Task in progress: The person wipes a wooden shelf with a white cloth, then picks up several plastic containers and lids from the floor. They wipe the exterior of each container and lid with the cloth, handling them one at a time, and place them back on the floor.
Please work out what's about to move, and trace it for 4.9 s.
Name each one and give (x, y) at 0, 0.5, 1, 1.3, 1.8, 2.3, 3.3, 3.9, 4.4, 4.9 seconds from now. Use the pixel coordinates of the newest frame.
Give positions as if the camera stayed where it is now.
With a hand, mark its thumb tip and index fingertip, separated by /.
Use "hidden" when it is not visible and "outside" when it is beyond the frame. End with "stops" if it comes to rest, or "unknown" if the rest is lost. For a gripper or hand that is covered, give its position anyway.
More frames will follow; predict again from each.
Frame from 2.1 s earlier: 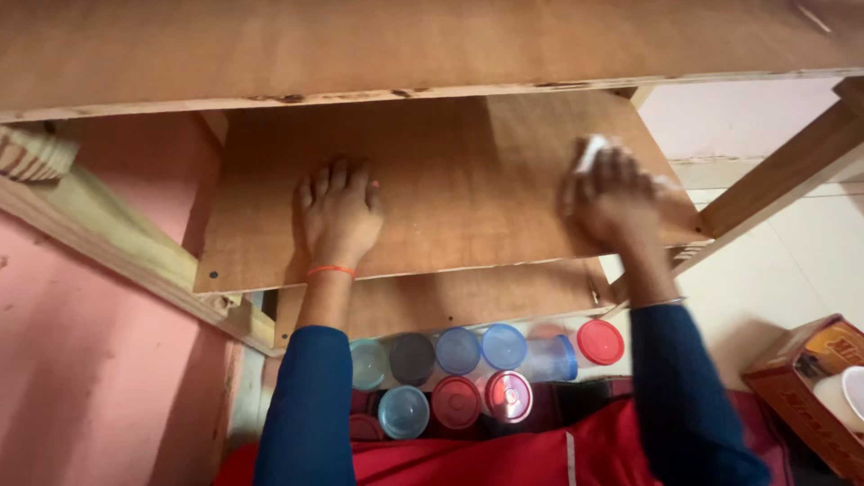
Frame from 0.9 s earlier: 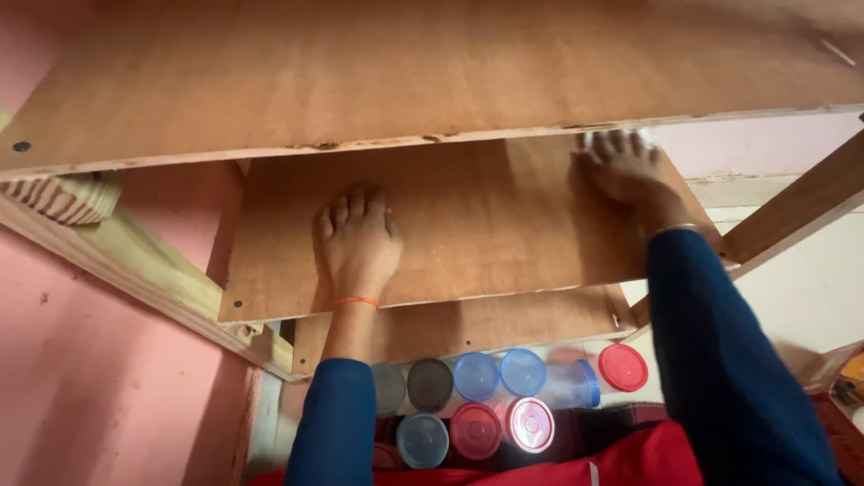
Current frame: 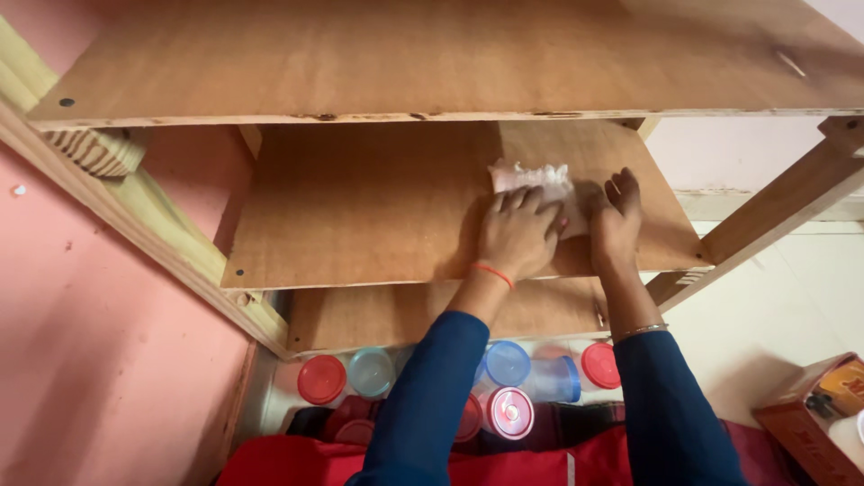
white cloth: (536, 189) (271, 230) (500, 187) (302, 145) hidden hidden (489, 191) (498, 195) (465, 158) (637, 152)
left hand: (564, 220)/(560, 198) (315, 246)/(282, 220) (517, 211)/(523, 196) (399, 168)/(397, 151) (526, 156)/(526, 133) (506, 149)/(504, 122) (524, 239)/(528, 206) (399, 185)/(379, 168) stops
right hand: (599, 192)/(626, 165) (576, 207)/(620, 163) (566, 211)/(603, 168) (564, 212)/(598, 170) (560, 213)/(588, 174) (561, 217)/(588, 185) (549, 213)/(566, 171) (519, 202)/(516, 172) (433, 180)/(438, 143) (599, 173)/(625, 144)

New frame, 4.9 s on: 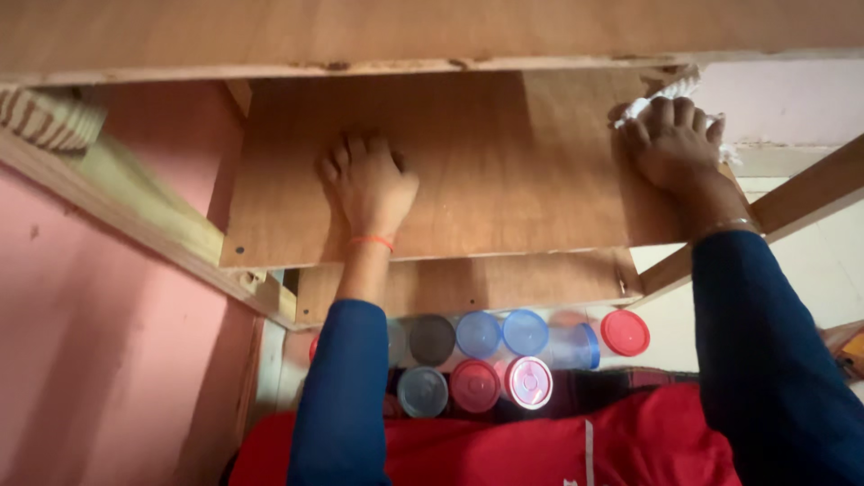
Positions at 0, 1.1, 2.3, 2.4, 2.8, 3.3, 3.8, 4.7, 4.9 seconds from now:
white cloth: (668, 111) hidden (490, 408) (494, 412) (516, 383) (515, 342) (547, 328) (496, 358) (492, 360)
smoky grey container: (431, 344) (421, 357) (439, 384) (435, 386) (450, 358) (415, 348) (421, 346) (410, 353) (406, 358)
dark grey lid: (431, 339) (427, 348) (487, 375) (484, 380) (510, 334) (507, 314) (518, 309) stops
left hand: (396, 158)/(381, 139) (438, 370)/(425, 316) (435, 342)/(450, 359) (434, 341)/(451, 362) (460, 360)/(455, 341) (445, 367)/(417, 315) (460, 370)/(433, 318) (438, 374)/(419, 324) (442, 380)/(421, 320)
right hand: (625, 136)/(654, 102) (483, 364)/(483, 343) (472, 405)/(483, 348) (478, 412)/(485, 350) (504, 361)/(518, 313) (499, 329)/(520, 294) (540, 319)/(572, 301) (491, 351)/(491, 325) (472, 362)/(488, 342)

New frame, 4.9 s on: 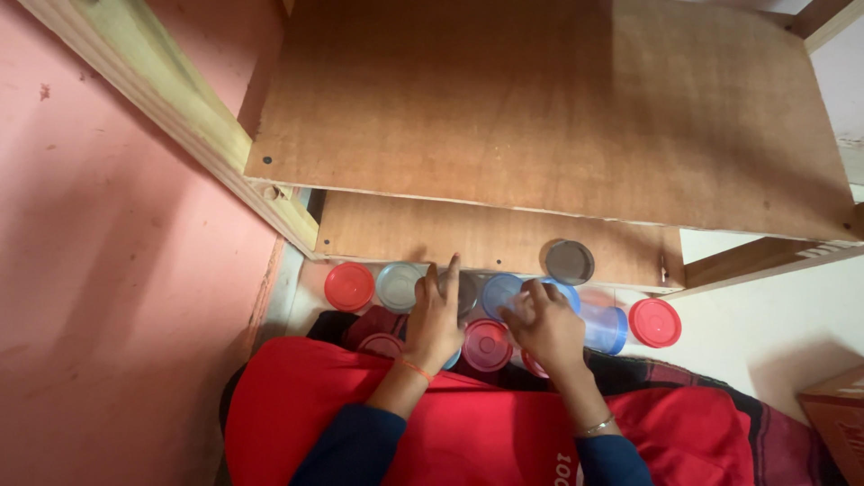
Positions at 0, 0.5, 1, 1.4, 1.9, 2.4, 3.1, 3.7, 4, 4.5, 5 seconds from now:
white cloth: (524, 311) (518, 308) (513, 346) (504, 334) (561, 310) (556, 327) (547, 354) (534, 372) (538, 387) (550, 409) (557, 380)
blue lid: (502, 296) (507, 294) (514, 313) (499, 323) (550, 298) (575, 302) (573, 316) stops
clear plastic container: (501, 304) (502, 302) (486, 303) (474, 313) (490, 294) (501, 299) stops
red lid: (486, 344) (486, 344) (486, 344) (486, 344) (486, 344) (490, 348) (496, 311) (513, 314) (510, 333) (501, 375) (531, 337)
clear plastic container: (486, 354) (486, 354) (486, 354) (486, 354) (486, 354) (488, 357) (486, 344) (482, 316) (481, 327) (475, 296) (475, 365)
left hand: (465, 323)/(453, 258) (465, 315)/(461, 263) (472, 288)/(475, 267) (446, 275)/(463, 284) (454, 273)/(471, 271) (496, 360)/(490, 320) (507, 331)/(479, 263) (498, 309)/(481, 284) (474, 282)/(484, 306) (437, 261)/(461, 262) (475, 302)/(468, 293)
right hand: (502, 309)/(522, 291) (490, 310)/(528, 280) (506, 318)/(516, 278) (496, 360)/(491, 309) (538, 328)/(557, 267) (524, 318)/(534, 306) (523, 344)/(523, 311) (500, 335)/(511, 284) (510, 372)/(505, 304) (519, 412)/(489, 341) (527, 358)/(527, 351)

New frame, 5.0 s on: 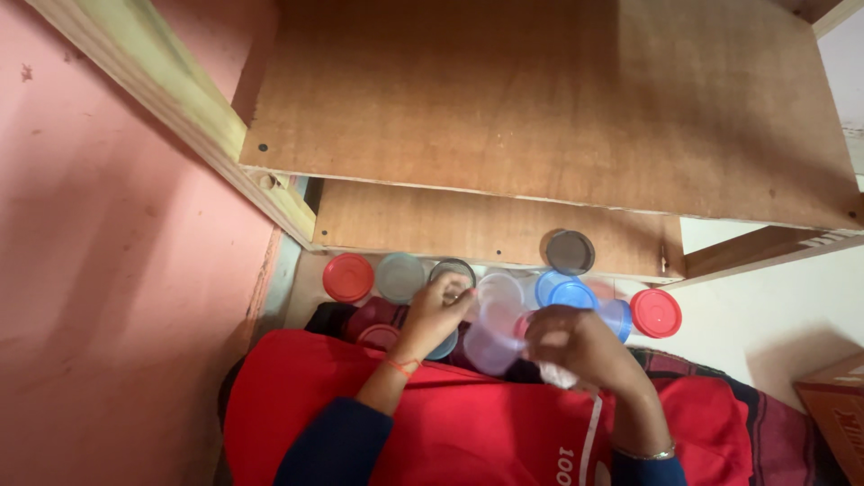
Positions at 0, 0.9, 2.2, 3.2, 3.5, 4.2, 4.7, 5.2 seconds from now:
white cloth: (558, 371) (477, 385) (531, 388) (525, 367) (521, 366) (513, 371) (518, 363) (512, 377)
grey-blue lid: (440, 340) (457, 338) (503, 335) hidden hidden hidden hidden hidden
clear plastic container: (440, 346) (442, 339) (438, 336) (423, 352) stops
teal lid: (400, 275) (400, 275) (401, 273) (498, 299) (508, 294) (499, 326) (503, 312) (487, 323)
clear plastic container: (401, 283) (401, 283) (401, 281) (471, 318) (475, 294) (462, 324) (396, 273) (402, 277)
left hand: (475, 293)/(468, 285) (468, 314)/(449, 305) (443, 296)/(424, 287) (483, 313)/(468, 249) (481, 291)/(472, 259) (466, 288)/(475, 298) (415, 279)/(380, 240) (385, 284)/(379, 258)
right hand: (528, 349)/(528, 342) (449, 368)/(465, 301) (515, 364)/(502, 305) (503, 325)/(506, 286) (498, 327)/(519, 264) (494, 363)/(497, 295) (503, 344)/(497, 280) (491, 358)/(467, 297)

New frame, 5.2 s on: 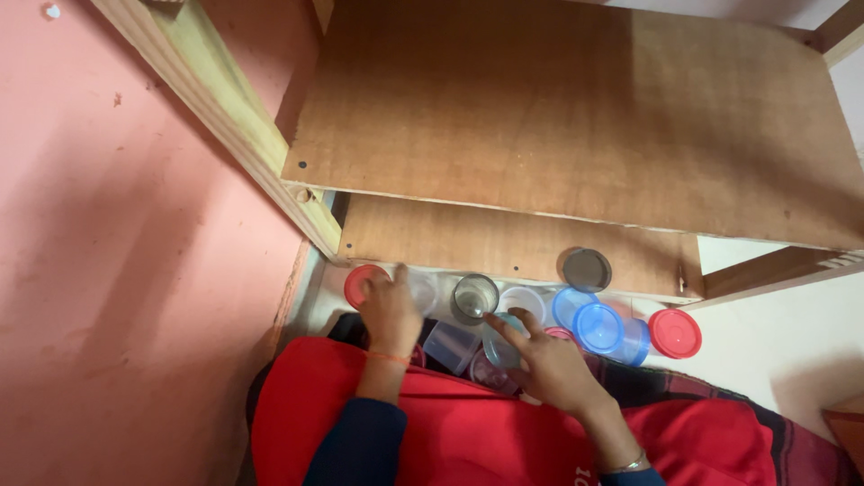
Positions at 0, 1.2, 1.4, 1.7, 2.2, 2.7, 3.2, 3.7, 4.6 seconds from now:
white cloth: (529, 394) (535, 379) (535, 385) (521, 389) (565, 324) (556, 350) (547, 376) (538, 402) (511, 385)
teal lid: (505, 339) hidden hidden hidden (460, 351) stops
red lid: (365, 285) (537, 305) (539, 319) (513, 333) (530, 337) (529, 315) (522, 321) (506, 344) (504, 333)
clear plastic container: (366, 293) (504, 313) (504, 315) (485, 322) (456, 301) (396, 272) (378, 280) (381, 279) (375, 287)
red lid: (405, 348) (405, 348) (405, 348) (405, 348) (405, 348) (405, 348) (405, 348) (405, 348) (456, 320)
clear plastic container: hidden hidden hidden hidden hidden (408, 353) (408, 353) (408, 353) (452, 339)
left hand: (404, 298)/(400, 272) (505, 337)/(493, 279) (499, 317)/(494, 285) (473, 282)/(479, 292) (432, 264)/(433, 273) (409, 278)/(367, 235) (391, 293)/(369, 283) (382, 295)/(373, 279) (441, 307)/(440, 291)
right hand: (508, 374)/(486, 313) (537, 333)/(545, 281) (531, 334)/(539, 296) (497, 369)/(526, 304) (537, 345)/(531, 335) (521, 341)/(540, 298) (520, 348)/(533, 302) (502, 378)/(503, 309) (488, 361)/(505, 300)

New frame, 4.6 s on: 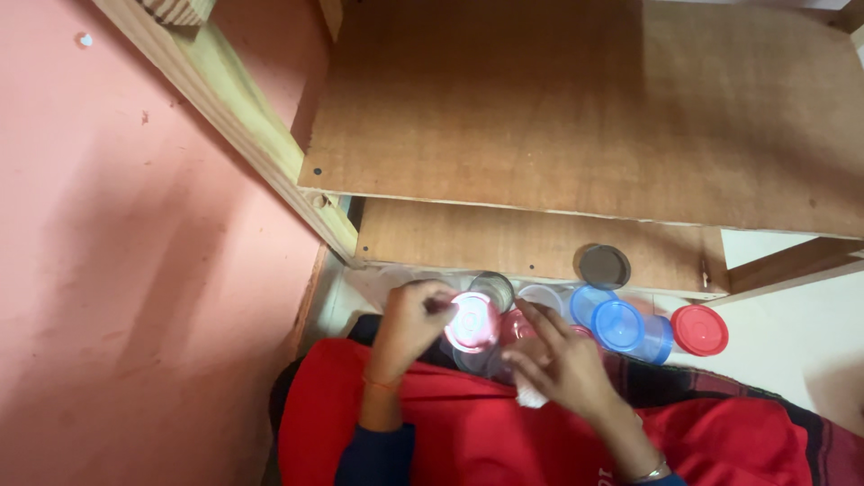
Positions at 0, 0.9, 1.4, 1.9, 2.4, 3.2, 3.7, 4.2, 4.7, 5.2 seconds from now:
white cloth: (529, 385) (528, 391) (541, 398) (554, 406) (569, 414) (627, 382) (624, 378) (608, 371) (550, 389) (543, 387)
blue lid: (617, 324) (617, 324) (617, 324) (617, 324) (617, 324) (619, 323) (634, 393) stops
red lid: (471, 321) (526, 334) (521, 328) (556, 314) (536, 361) (524, 373) (524, 373) (524, 373) hidden hidden
clear plastic container: (468, 340) (497, 326) (488, 347) (417, 331) (439, 341) hidden hidden hidden (414, 352) (414, 352)
clear container with blue lid: (590, 304) (590, 304) (590, 304) (590, 304) (590, 304) (590, 304) (590, 304) (608, 311) (525, 313) (515, 326)
left hand: (455, 309)/(454, 293) (482, 287)/(493, 296) (495, 330)/(475, 323) (432, 319)/(393, 296) (444, 327)/(431, 303) (450, 326)/(446, 318) (458, 327)/(447, 316) (483, 303)/(482, 280) (518, 301)/(514, 271) (492, 286)/(496, 295)
right hand: (505, 361)/(520, 300) (513, 353)/(532, 307) (530, 370)/(512, 328) (550, 340)/(562, 295) (532, 396)/(522, 320) (596, 338)/(631, 293) (595, 333)/(631, 302) (583, 321)/(627, 305) (532, 345)/(556, 302) (530, 371)/(522, 326)

